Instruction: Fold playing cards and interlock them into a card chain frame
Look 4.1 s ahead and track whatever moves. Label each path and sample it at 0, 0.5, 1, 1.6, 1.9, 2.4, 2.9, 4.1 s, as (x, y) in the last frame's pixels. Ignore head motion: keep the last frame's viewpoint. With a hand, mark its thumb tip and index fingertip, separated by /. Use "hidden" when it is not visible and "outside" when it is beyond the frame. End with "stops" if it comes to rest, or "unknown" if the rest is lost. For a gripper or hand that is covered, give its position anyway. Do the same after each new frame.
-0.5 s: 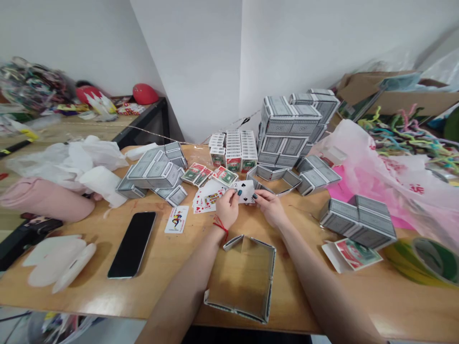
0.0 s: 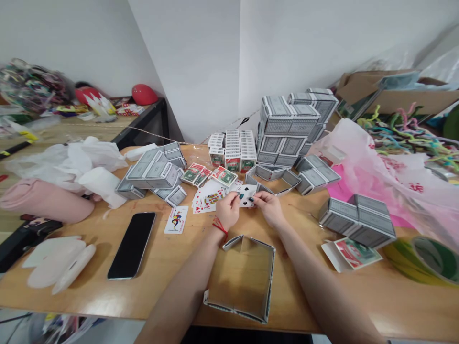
left hand: (240, 198)/(240, 204) (246, 200)/(241, 209) (247, 198)/(243, 195) (248, 199)/(242, 193) (247, 198)/(242, 193) (242, 195)/(240, 190) (244, 197)/(247, 195) (241, 199)/(245, 189)

